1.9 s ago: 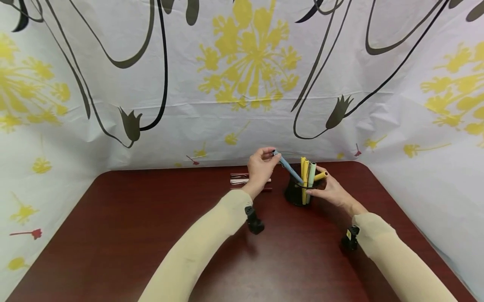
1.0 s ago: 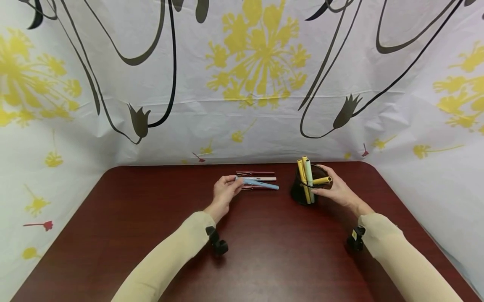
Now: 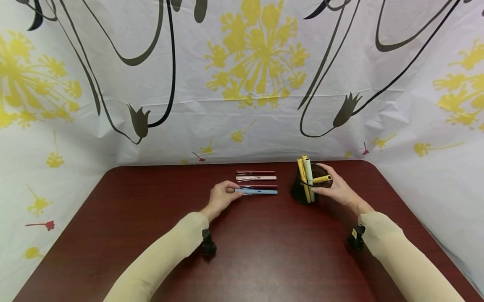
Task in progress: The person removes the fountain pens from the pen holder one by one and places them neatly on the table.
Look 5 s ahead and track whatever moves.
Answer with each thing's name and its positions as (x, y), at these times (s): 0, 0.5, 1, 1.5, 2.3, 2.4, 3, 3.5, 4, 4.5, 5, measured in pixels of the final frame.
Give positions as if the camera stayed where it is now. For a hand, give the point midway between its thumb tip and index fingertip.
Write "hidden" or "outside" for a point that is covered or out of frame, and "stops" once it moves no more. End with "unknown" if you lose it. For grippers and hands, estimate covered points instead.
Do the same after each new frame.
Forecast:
left hand: (245, 191) (247, 196) (247, 195) (248, 194) (249, 192) (249, 192) (249, 192) (249, 192) (252, 187) (283, 176) (320, 174)

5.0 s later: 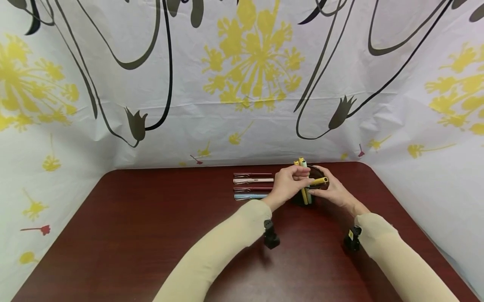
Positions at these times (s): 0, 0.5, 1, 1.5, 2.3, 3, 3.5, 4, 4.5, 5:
yellow fountain pen: (317, 181) (317, 181) (321, 180) (322, 180) (320, 177) (312, 178) (306, 175) (286, 173) (259, 187) (256, 200)
left hand: (316, 175) (328, 178) (330, 179) (332, 180) (330, 177) (318, 169) (302, 161) (270, 161) (244, 181) (242, 195)

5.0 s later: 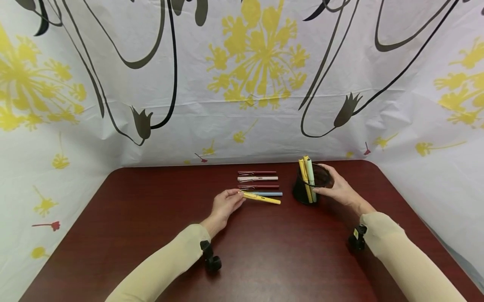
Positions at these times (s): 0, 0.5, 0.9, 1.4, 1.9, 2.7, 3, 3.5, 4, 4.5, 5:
left hand: (246, 193) (247, 201) (248, 202) (249, 202) (249, 202) (253, 197) (276, 181) (308, 162) (314, 160) (318, 159) (320, 159)

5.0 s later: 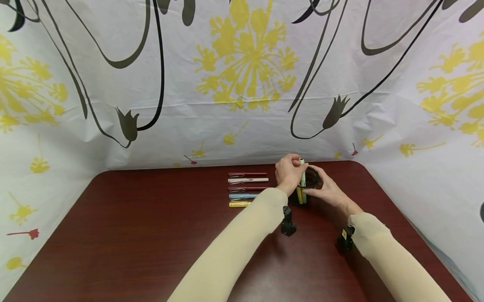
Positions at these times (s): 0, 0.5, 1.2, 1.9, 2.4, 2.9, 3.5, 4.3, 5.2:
mint green fountain pen: (303, 180) (303, 180) (304, 181) (300, 171) (276, 177) (258, 199) (254, 211) stops
left hand: (309, 160) (310, 161) (310, 163) (299, 155) (260, 164) (243, 188) (241, 205) (240, 213) (240, 213)

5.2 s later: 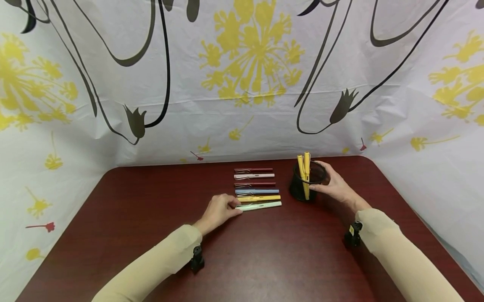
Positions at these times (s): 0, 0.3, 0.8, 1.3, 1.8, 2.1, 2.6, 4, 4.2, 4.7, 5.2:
left hand: (246, 208) (246, 209) (246, 208) (246, 207) (247, 206) (247, 206) (264, 183) (306, 157) stops

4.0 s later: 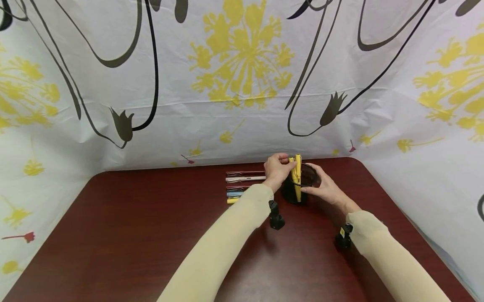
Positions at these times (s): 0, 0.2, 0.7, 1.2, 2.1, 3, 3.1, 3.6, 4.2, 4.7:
yellow fountain pen: (295, 178) (295, 178) (296, 178) (294, 177) (282, 169) (254, 209) (254, 211) (253, 216) stops
left hand: (297, 159) (298, 160) (300, 161) (296, 161) (270, 157) (239, 208) (240, 210) (240, 217) stops

